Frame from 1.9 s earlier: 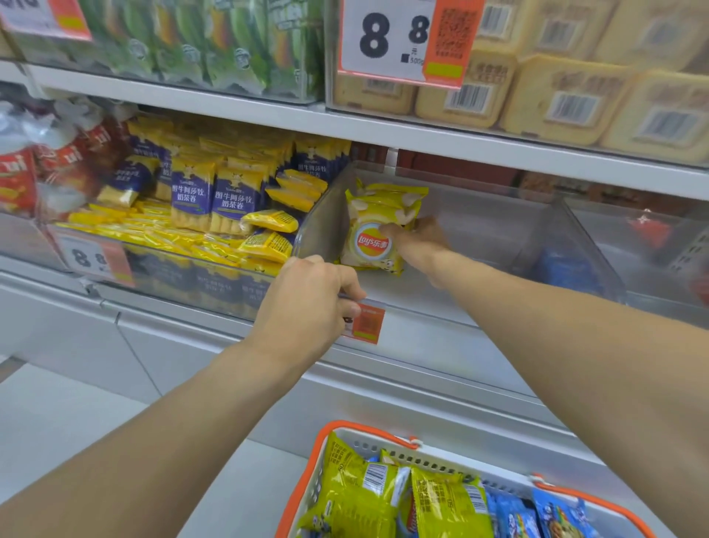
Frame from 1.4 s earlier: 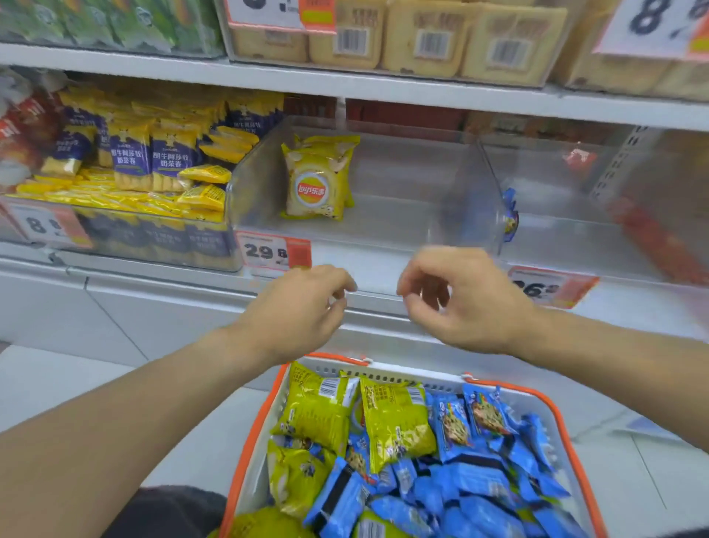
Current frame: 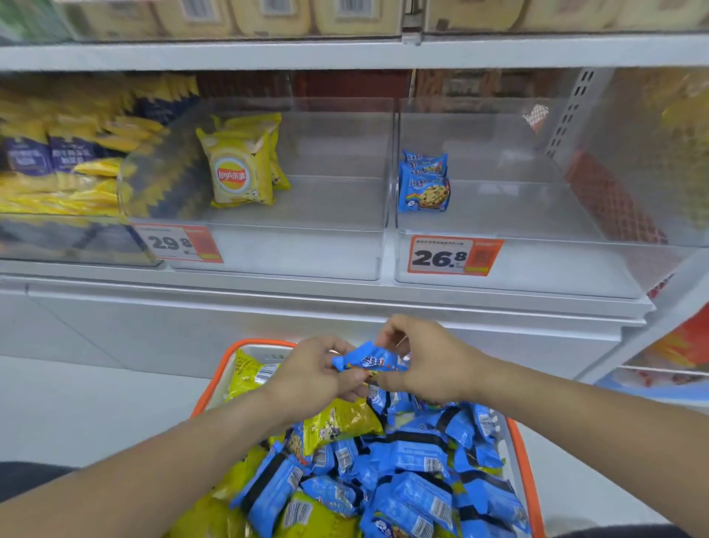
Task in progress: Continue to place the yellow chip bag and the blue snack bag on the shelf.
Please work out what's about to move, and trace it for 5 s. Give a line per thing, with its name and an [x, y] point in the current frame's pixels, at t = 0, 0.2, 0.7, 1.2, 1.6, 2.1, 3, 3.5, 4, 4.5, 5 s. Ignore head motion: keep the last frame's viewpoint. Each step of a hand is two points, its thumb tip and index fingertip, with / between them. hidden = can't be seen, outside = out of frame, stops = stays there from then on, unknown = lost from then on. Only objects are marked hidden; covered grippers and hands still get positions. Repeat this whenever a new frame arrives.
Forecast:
blue cookie packet: [369, 362] [389, 269] [446, 199] [424, 200] [423, 191] stops
blue cookie packet: [426, 385] [426, 385] [426, 385] [426, 385] [426, 385] [422, 384] [392, 350] [419, 225] [432, 205] [426, 212] [424, 211]
left hand: [361, 372]/[357, 360] [373, 284]/[363, 270] [417, 256]/[380, 212] [413, 255]/[375, 208] [413, 258]/[374, 211] [398, 417]/[387, 374] [392, 369]/[376, 326] [426, 251]/[401, 221] [429, 254]/[379, 171] [426, 253]/[380, 174] [372, 260]/[373, 209]
right hand: [373, 380]/[378, 349] [385, 279]/[405, 231] [451, 207]/[461, 183] [425, 203]/[425, 184] [454, 160]/[456, 151] [418, 411]/[415, 363] [408, 373]/[409, 337] [438, 252]/[453, 209] [447, 204]/[443, 187] [435, 208]/[434, 192] [447, 172]/[444, 172]

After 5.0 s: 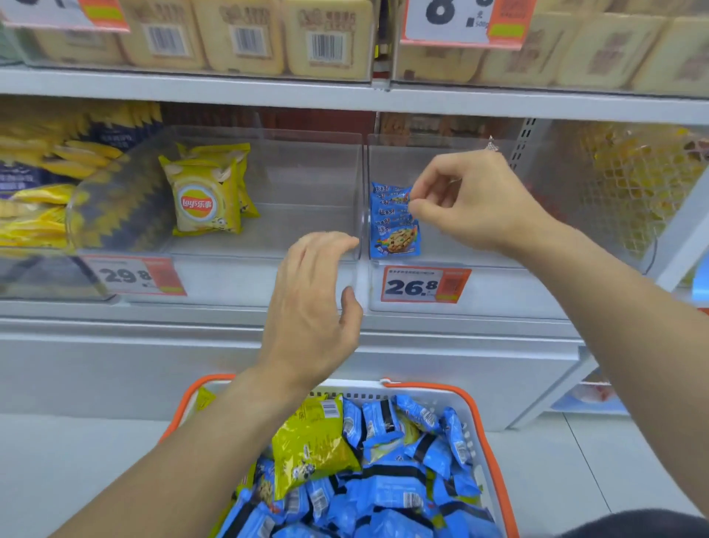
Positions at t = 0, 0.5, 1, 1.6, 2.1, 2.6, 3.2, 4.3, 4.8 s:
yellow Lay's chip bag: [311, 441] [305, 442] [298, 418] [238, 341] [151, 185] [179, 203] [187, 209] stops
blue cookie packet: hidden hidden hidden hidden hidden hidden hidden [377, 502] [384, 429]
left hand: [348, 289]/[348, 239] [295, 448]/[267, 416] [288, 447]/[302, 411] [222, 363]/[232, 313] [146, 239]/[106, 193] [141, 267]/[132, 252] [138, 263]/[132, 245] [370, 534]/[367, 505] [367, 439]/[363, 425]
right hand: [418, 204]/[415, 204] [332, 449]/[305, 394] [276, 471]/[305, 396] [257, 352]/[243, 302] [175, 188]/[217, 161] [185, 203]/[219, 183] [219, 194]/[235, 178] [408, 529]/[377, 498] [392, 445]/[382, 402]

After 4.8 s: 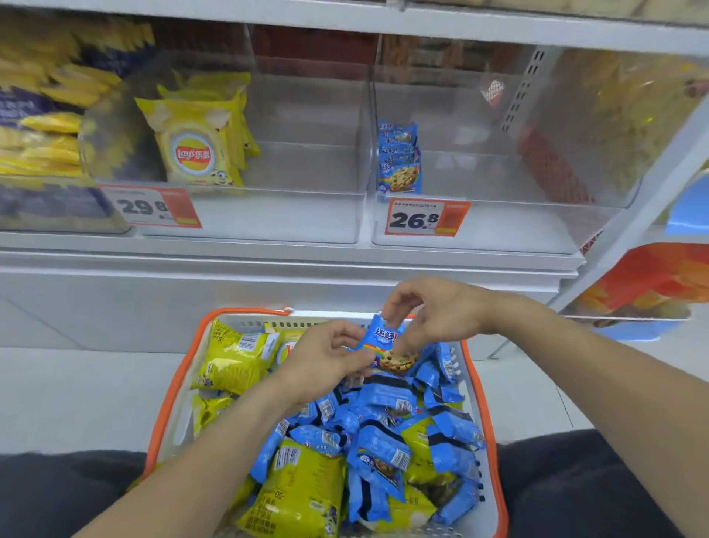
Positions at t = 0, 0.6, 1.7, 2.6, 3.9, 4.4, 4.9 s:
blue cookie packet: [387, 344] [448, 143] [400, 182] [400, 182] [400, 182] hidden hidden
blue cookie packet: hidden hidden hidden [369, 384] [432, 148] [397, 191] [398, 190]
left hand: [371, 353]/[368, 342] [405, 211]/[370, 142] [351, 227]/[347, 187] [376, 399]/[369, 373] [398, 216]/[363, 160] [397, 212]/[355, 165] [397, 210]/[354, 164]
right hand: [394, 354]/[386, 322] [446, 155]/[451, 129] [423, 141]/[418, 140] [371, 383]/[376, 371] [440, 158]/[450, 132] [404, 192]/[402, 173] [403, 175]/[408, 163]

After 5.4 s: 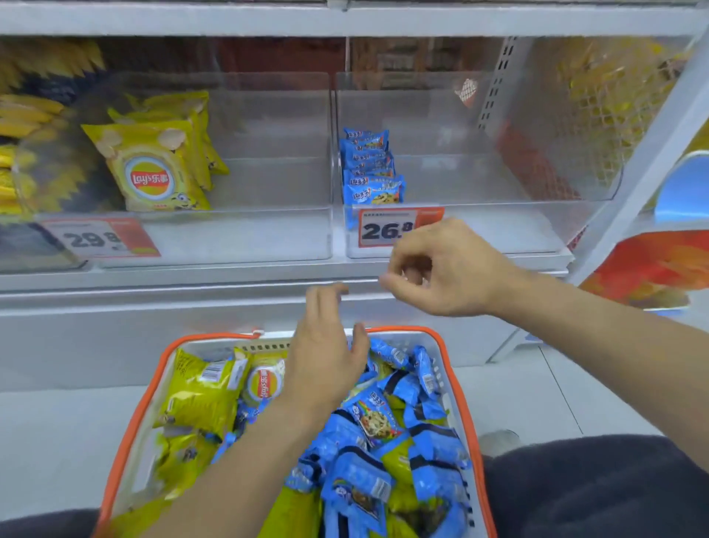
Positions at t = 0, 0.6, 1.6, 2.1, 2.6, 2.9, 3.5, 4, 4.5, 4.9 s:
blue cookie packet: hidden [396, 392] [353, 290] [380, 148] [380, 189] [371, 195] stops
blue cookie packet: hidden hidden [408, 380] [408, 380] [408, 380] [408, 380] [408, 380] [408, 380] [412, 383] [413, 359]
left hand: [360, 323]/[347, 288] [375, 441]/[369, 396] [370, 321]/[365, 299] [350, 209]/[315, 161] [379, 218]/[331, 154] [378, 219]/[331, 154] [356, 218]/[330, 158] [386, 402]/[380, 374] [410, 451]/[398, 404] [384, 361]/[375, 353]
right hand: [383, 276]/[396, 282] [401, 400]/[389, 372] [389, 338]/[373, 307] [394, 176]/[412, 130] [396, 202]/[400, 179] [386, 212]/[395, 190] [427, 122]/[430, 141] [412, 359]/[401, 335] [429, 374]/[418, 369] [415, 358]/[413, 348]

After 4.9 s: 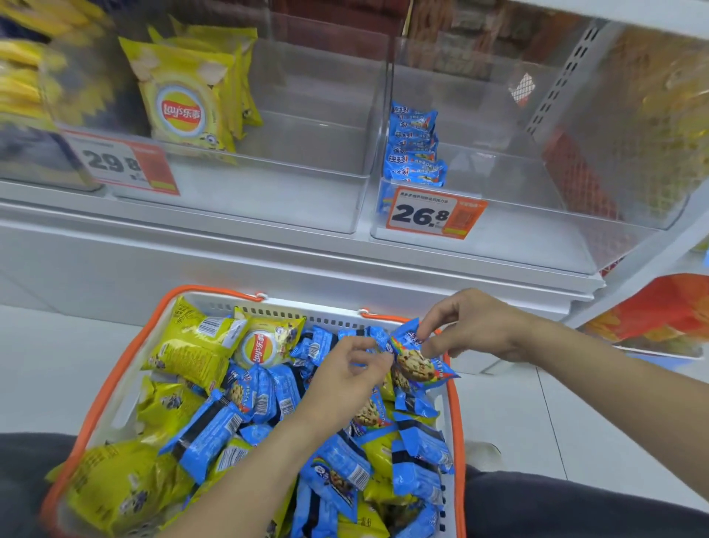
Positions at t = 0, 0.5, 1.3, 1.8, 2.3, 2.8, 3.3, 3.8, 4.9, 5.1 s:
blue cookie packet: [419, 355] [428, 302] [418, 169] [416, 176] [416, 176] [416, 176] [416, 176] [416, 176] hidden hidden
blue cookie packet: hidden [420, 384] [420, 384] [420, 384] [420, 384] [409, 405] [412, 357] [388, 315] [474, 143] [478, 153]
left hand: [388, 351]/[380, 341] [411, 315]/[403, 303] [405, 209]/[376, 123] [407, 204]/[375, 123] [370, 340]/[379, 327] [382, 452]/[385, 413] [395, 389]/[387, 376] [402, 345]/[382, 331] [414, 205]/[383, 121] [415, 200]/[415, 170]
right hand: [421, 355]/[421, 344] [449, 322]/[432, 280] [429, 183]/[436, 170] [468, 109]/[439, 165] [413, 323]/[409, 315] [398, 415]/[388, 387] [414, 326]/[414, 341] [403, 329]/[402, 304] [488, 146]/[491, 125] [490, 149]/[493, 132]

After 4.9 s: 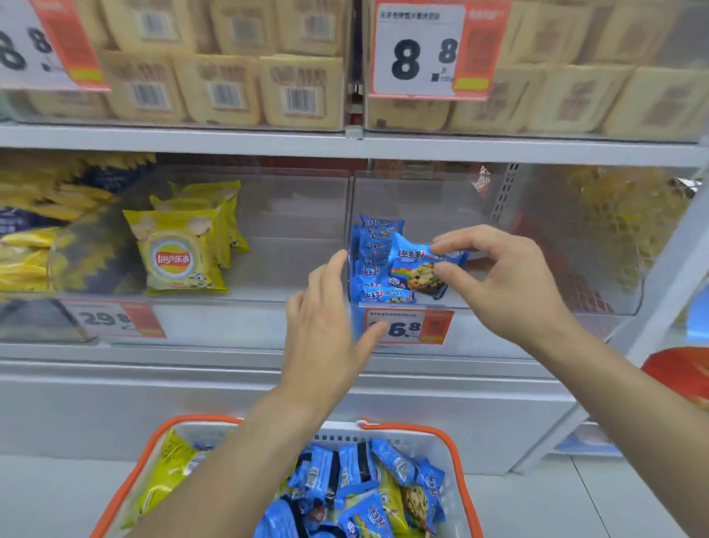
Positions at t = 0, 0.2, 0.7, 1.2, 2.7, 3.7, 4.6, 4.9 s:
blue cookie packet: [424, 266] [433, 269] [389, 294] [384, 295] [387, 303] stops
blue cookie packet: hidden hidden hidden hidden [358, 509] [358, 301] [421, 235] [422, 230]
left hand: [384, 322]/[343, 254] [383, 319]/[379, 290] [384, 318]/[380, 267] [389, 312]/[339, 220] outside/[304, 533] [346, 326]/[323, 278] [396, 320]/[352, 234] [394, 320]/[352, 235]
right hand: [439, 265]/[435, 251] [444, 264]/[440, 253] [425, 297]/[409, 295] [408, 309]/[414, 297] [381, 537]/[357, 478] [380, 310]/[381, 281] [431, 234]/[433, 222] [431, 237]/[437, 212]

